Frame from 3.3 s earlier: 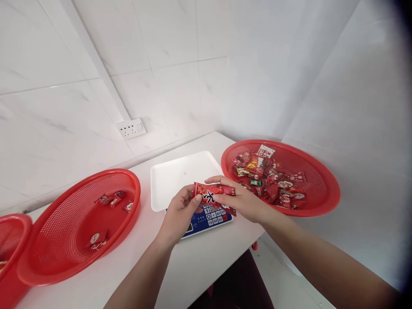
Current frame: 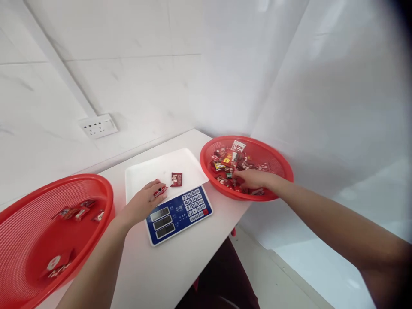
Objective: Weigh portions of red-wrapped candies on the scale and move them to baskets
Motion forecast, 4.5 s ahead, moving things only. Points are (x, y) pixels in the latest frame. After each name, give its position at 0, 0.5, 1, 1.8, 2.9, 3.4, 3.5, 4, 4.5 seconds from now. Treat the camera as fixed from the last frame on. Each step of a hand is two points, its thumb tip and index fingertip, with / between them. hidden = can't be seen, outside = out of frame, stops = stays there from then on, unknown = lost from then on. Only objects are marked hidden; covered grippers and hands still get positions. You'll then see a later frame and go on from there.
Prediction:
red candy packet with floral print: hidden (236, 172) (206, 228) (197, 258) (232, 241) (230, 235) (221, 235) (142, 197) (153, 188)
left hand: (166, 192)/(167, 186) (178, 196)/(179, 191) (200, 234)/(208, 245) (194, 259)/(196, 271) (240, 230)/(235, 249) (238, 228)/(235, 235) (226, 225)/(225, 229) (148, 191)/(142, 183) (155, 199)/(150, 184)
right hand: (244, 186)/(234, 180) (239, 164)/(233, 160) (211, 225)/(205, 217) (192, 249)/(198, 267) (238, 229)/(244, 245) (235, 224)/(242, 239) (236, 229)/(238, 242) (246, 220)/(243, 227) (243, 181)/(239, 179)

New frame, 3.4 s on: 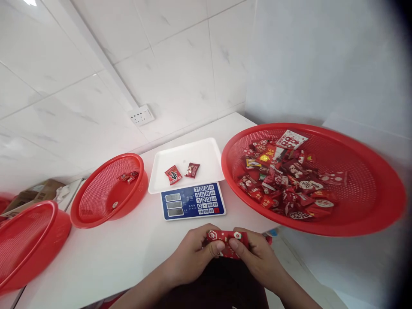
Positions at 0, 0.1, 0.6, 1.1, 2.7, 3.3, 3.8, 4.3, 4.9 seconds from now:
red candy packet with floral print: (227, 242) (217, 238) (161, 179) (167, 174) stops
red and white candy packet: hidden hidden hidden hidden hidden (178, 184) (149, 224) (156, 202) (155, 179)
dark red candy packet with white label: hidden hidden hidden hidden hidden (195, 170) (163, 223) (157, 227) (152, 229)
left hand: (224, 242)/(223, 247) (213, 233)/(214, 236) (159, 176)/(157, 168) (160, 185)/(161, 171) (156, 210)/(163, 198) (162, 204)/(171, 191) (164, 223)/(164, 226) (161, 226)/(164, 228) (156, 227)/(159, 230)
right hand: (225, 236)/(232, 254) (223, 242)/(226, 255) (238, 238)/(238, 243) (260, 191)/(260, 187) (240, 190)/(232, 179) (195, 173)/(201, 169) (165, 226)/(167, 226) (176, 205)/(174, 188) (173, 186)/(172, 181)

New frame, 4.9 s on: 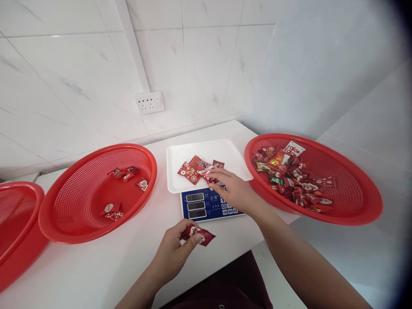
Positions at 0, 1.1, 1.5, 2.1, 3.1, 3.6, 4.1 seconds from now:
dark red candy packet with white label: (199, 234) (206, 234) (221, 167) (210, 158) stops
left hand: (201, 232)/(199, 235) (206, 232)/(203, 242) (201, 229)/(202, 223) (197, 229)/(199, 225) (180, 223)/(180, 233) (196, 245)/(194, 255) (202, 239)/(197, 248)
right hand: (212, 184)/(206, 178) (213, 231)/(218, 241) (231, 168)/(227, 172) (213, 172)/(205, 167) (291, 189)/(284, 182) unknown

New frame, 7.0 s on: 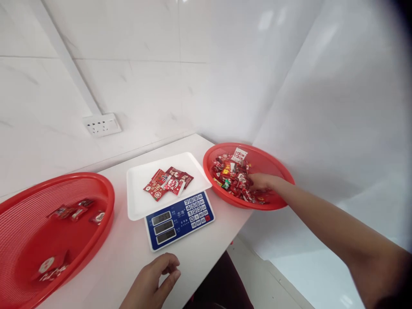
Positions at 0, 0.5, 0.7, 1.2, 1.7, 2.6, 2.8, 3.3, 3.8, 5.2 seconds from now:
small orange-red candy: hidden hidden (236, 167) (167, 261) (157, 263) (159, 198) (158, 203) (161, 198) stops
left hand: (180, 269)/(178, 274) (169, 275)/(173, 276) (173, 278)/(177, 276) (176, 262)/(176, 280) (173, 262)/(173, 280) (155, 264)/(158, 262) (157, 264)/(161, 261) (163, 263)/(164, 273) (166, 267)/(169, 274) (165, 198)/(164, 194)
right hand: (248, 189)/(248, 185) (253, 180)/(255, 179) (244, 169)/(247, 169) (179, 263)/(181, 262) (169, 266)/(176, 280) (169, 200)/(168, 196) (173, 201)/(169, 198) (194, 213)/(191, 215) (194, 217)/(191, 219) (204, 224)/(199, 227)

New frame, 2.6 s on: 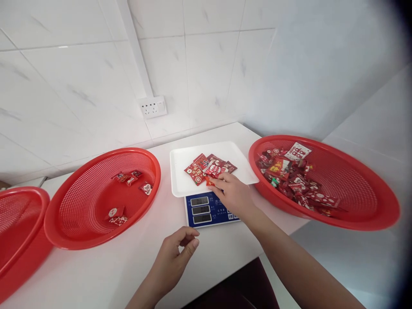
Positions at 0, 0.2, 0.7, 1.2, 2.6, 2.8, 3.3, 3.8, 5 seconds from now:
red and white candy packet: (214, 170) (214, 170) (214, 170) (214, 170) (214, 170) (214, 170) (214, 170) hidden (221, 164)
red plastic mesh basket: hidden hidden hidden hidden hidden hidden hidden (42, 233) (87, 235)
left hand: (197, 239)/(199, 238) (200, 240)/(202, 238) (205, 241)/(205, 249) (208, 245)/(210, 252) (207, 182)/(206, 178) (218, 179)/(210, 161) (204, 171)/(198, 153) (111, 195)/(107, 184) (198, 169)/(198, 162)
right hand: (211, 185)/(209, 180) (217, 187)/(211, 183) (240, 204)/(235, 204) (239, 208)/(234, 208) (250, 218)/(242, 219) (247, 218)/(240, 219) (245, 204)/(238, 199) (199, 181)/(199, 160) (225, 161)/(218, 156)

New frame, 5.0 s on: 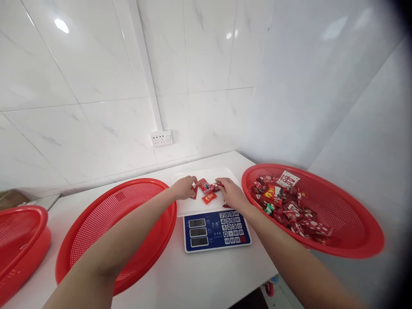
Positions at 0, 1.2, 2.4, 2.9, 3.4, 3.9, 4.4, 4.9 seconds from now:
red candy packet with black character: (194, 185) hidden (116, 210) stops
red candy packet with floral print: (194, 191) hidden (106, 211) stops
red and white candy packet: (216, 187) (175, 185) (133, 199) stops
small orange-red candy: (209, 197) (209, 197) (198, 183) (124, 208) stops
dark red candy packet with white label: hidden hidden hidden hidden hidden hidden (244, 180) (199, 192)
small bunch of red candy packets: hidden hidden hidden hidden hidden (303, 191) (266, 185) (218, 185)
left hand: (197, 191)/(197, 185) (158, 231)/(152, 235) unknown
right hand: (220, 185)/(215, 180) (167, 193)/(167, 175) (198, 184)/(192, 179) (186, 196)/(181, 185) (306, 236)/(289, 207) (300, 200)/(296, 193) (264, 196)/(253, 181) (211, 183)/(210, 184)

